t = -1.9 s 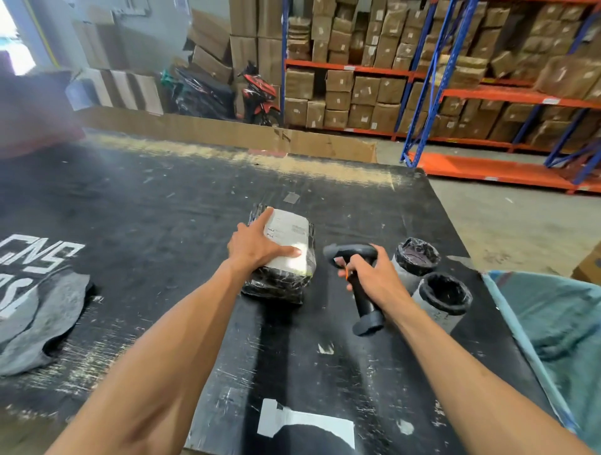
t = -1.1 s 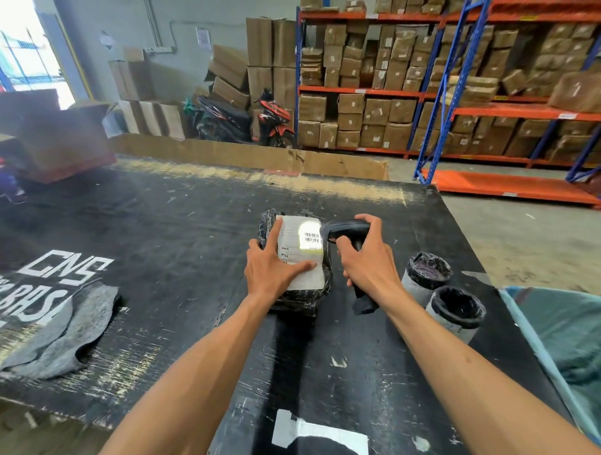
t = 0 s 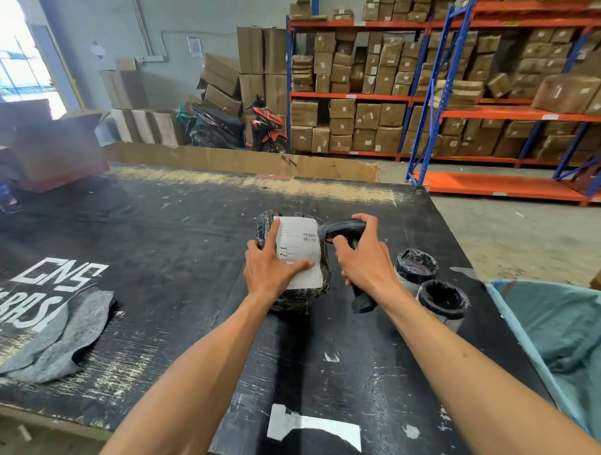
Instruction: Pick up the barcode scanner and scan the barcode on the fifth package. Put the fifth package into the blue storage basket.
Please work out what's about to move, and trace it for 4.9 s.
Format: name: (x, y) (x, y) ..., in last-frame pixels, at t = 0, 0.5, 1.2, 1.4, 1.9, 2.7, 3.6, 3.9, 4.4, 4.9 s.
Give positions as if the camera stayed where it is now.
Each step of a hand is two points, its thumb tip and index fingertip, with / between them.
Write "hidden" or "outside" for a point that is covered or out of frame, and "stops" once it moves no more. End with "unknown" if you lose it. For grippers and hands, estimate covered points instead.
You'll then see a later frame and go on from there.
black handheld barcode scanner: (353, 256) (350, 252) (340, 338) (339, 339) (338, 330) stops
black-wrapped flat package with white label: (293, 255) (293, 253) (274, 253) (283, 256) (385, 237) (592, 327) (512, 356) (517, 354) (520, 356) (541, 352)
left hand: (315, 260)/(276, 217) (315, 258)/(275, 217) (293, 250)/(244, 221) (303, 254)/(254, 220) (378, 220)/(347, 199) (547, 294)/(513, 277) (513, 312)/(494, 287) (512, 312)/(494, 287) (513, 313)/(494, 289) (531, 313)/(502, 297)
right hand: (337, 236)/(350, 217) (335, 233)/(349, 214) (331, 313)/(348, 300) (328, 315)/(348, 300) (396, 227)/(413, 196) (593, 333)/outside (510, 360)/(509, 336) (492, 356)/(489, 333) (495, 355)/(492, 333) (544, 317)/(556, 309)

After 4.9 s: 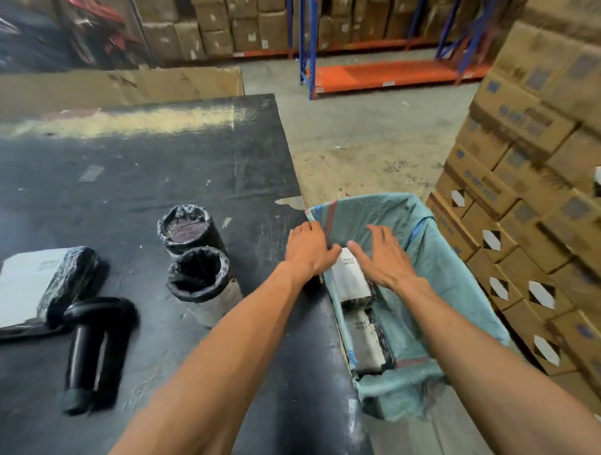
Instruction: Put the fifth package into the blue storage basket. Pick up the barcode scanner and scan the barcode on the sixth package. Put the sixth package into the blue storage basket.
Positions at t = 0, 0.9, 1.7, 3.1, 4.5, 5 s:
black handheld barcode scanner: (88, 345) (88, 345) (90, 307) outside (128, 345) (128, 345)
black-wrapped flat package with white label: (45, 288) (54, 287) (48, 296) outside (103, 219) (381, 220)
left hand: (336, 243)/(315, 229) (27, 274)/outside (31, 293)/outside outside (86, 162)/(92, 127) (333, 179)/(314, 173)
right hand: (350, 242)/(368, 226) (29, 301)/(83, 254) (76, 300)/(84, 288) outside/(5, 242) (119, 239)/(162, 127) (382, 230)/(402, 177)

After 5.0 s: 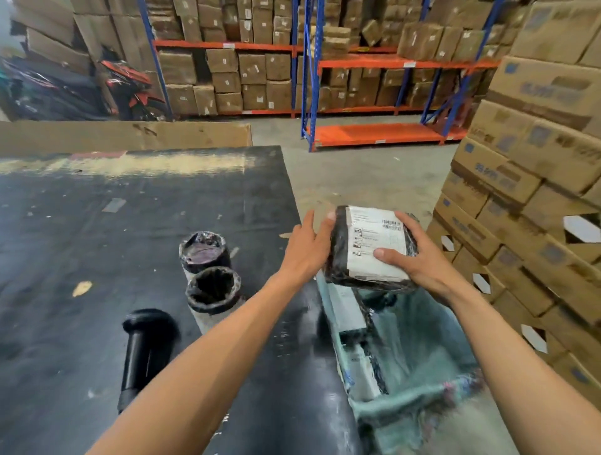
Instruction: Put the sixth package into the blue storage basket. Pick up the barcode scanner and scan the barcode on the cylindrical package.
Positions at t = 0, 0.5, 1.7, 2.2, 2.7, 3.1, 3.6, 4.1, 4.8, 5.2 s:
black handheld barcode scanner: (143, 349) (143, 349) (143, 349) (143, 349) (143, 349) (143, 349) (143, 349) (153, 366) (118, 316) (84, 301)
black-wrapped flat package with white label: (373, 247) (362, 334) (362, 351) (364, 362) (365, 368) stops
black-wrapped cylindrical package: (215, 298) (215, 298) (215, 298) (215, 298) (215, 298) (215, 298) (215, 298) (210, 317) (77, 264) (48, 278)
left hand: (333, 213)/(317, 209) (329, 283)/(316, 262) (335, 287)/(318, 262) (334, 288)/(319, 263) (331, 273)/(317, 267) (285, 245)/(281, 222) (223, 287)/(243, 263) (198, 335)/(234, 286) (51, 288)/(53, 249) (27, 293)/(25, 261)
right hand: (374, 256)/(390, 214) (359, 354)/(353, 317) (336, 365)/(329, 336) (337, 369)/(330, 339) (348, 300)/(360, 276) (274, 273)/(289, 240) (103, 375)/(164, 327) (130, 364)/(164, 313) (99, 314)/(123, 267) (61, 281)/(91, 245)

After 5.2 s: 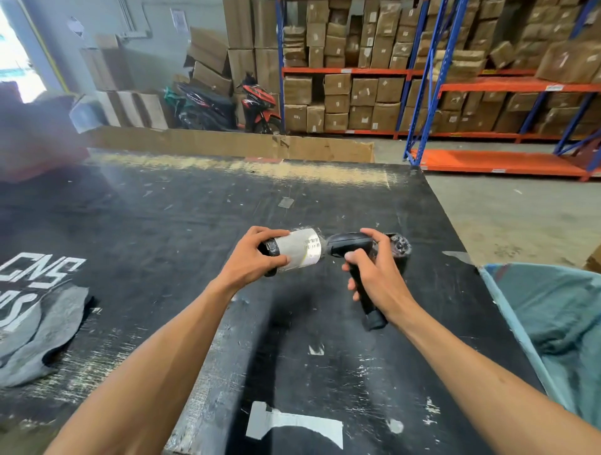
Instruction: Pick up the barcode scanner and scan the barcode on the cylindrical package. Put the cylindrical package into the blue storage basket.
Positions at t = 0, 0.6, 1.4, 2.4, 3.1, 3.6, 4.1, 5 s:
black handheld barcode scanner: (361, 272) (356, 265) (356, 267) (392, 333) stops
black-wrapped cylindrical package: (293, 250) (297, 250) (295, 253) (325, 245) (478, 230) outside (569, 345) (533, 357)
left hand: (289, 258)/(291, 234) (291, 260)/(293, 234) (289, 262)/(291, 236) (318, 253)/(313, 228) (475, 257)/(441, 217) (549, 311)/(525, 273) (509, 287)/(482, 262) (506, 289)/(482, 263)
right hand: (345, 253)/(357, 230) (337, 236)/(351, 223) (335, 238)/(351, 223) (375, 298)/(397, 298) (500, 227)/(509, 228) (593, 283)/outside (553, 332)/(577, 328) (519, 345)/(539, 343)

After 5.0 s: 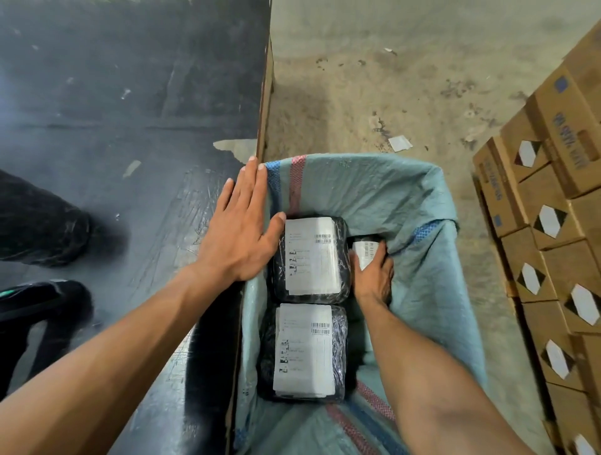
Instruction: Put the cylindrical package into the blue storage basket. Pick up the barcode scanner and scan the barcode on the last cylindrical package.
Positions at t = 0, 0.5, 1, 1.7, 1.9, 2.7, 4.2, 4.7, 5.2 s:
black handheld barcode scanner: (21, 324) (21, 324) (21, 324) (21, 324) (35, 349) outside outside (6, 333) (58, 368)
black-wrapped cylindrical package with purple top: (38, 225) (38, 225) (38, 225) (12, 222) outside outside outside outside outside
left hand: (279, 212)/(258, 163) (280, 212)/(259, 165) (217, 214)/(234, 182) outside/(21, 235) outside outside outside outside outside
right hand: (352, 252)/(384, 243) (361, 261)/(383, 249) (296, 247)/(348, 220) outside/(33, 276) outside/(35, 274) outside outside outside/(16, 252) (11, 320)/(69, 294)

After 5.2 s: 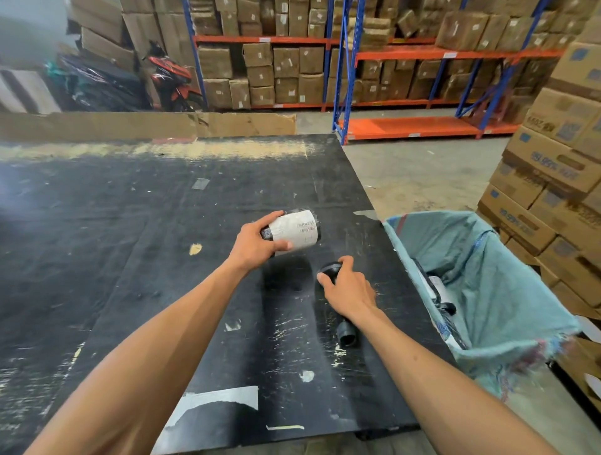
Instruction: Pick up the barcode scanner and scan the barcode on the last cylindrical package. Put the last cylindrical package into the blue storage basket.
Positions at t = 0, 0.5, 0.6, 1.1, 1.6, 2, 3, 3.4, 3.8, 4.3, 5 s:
black handheld barcode scanner: (340, 302) (336, 293) (336, 293) (336, 293) (336, 293) (336, 293) (336, 293) (336, 293) (338, 300) (340, 300) (393, 272)
black-wrapped cylindrical package with purple top: (291, 232) (358, 198) (391, 193) (480, 250) (463, 317) (454, 324) (459, 320) (459, 320) (459, 320) (459, 320) hidden
left hand: (291, 246)/(283, 213) (356, 219)/(330, 184) (388, 219)/(355, 187) (430, 250)/(410, 224) (414, 247)/(390, 228) (414, 249)/(392, 228) (411, 243)/(386, 227) (324, 236)/(307, 234) (282, 296)/(268, 292) (281, 298)/(265, 286) (281, 297)/(265, 285)
right hand: (322, 273)/(340, 264) (374, 204)/(385, 206) (397, 192)/(411, 194) (464, 242)/(483, 232) (453, 306)/(468, 303) (444, 324)/(454, 313) (445, 253)/(459, 245) (383, 234)/(395, 220) (318, 277)/(341, 256) (330, 282)/(345, 259) (380, 257)/(397, 238)

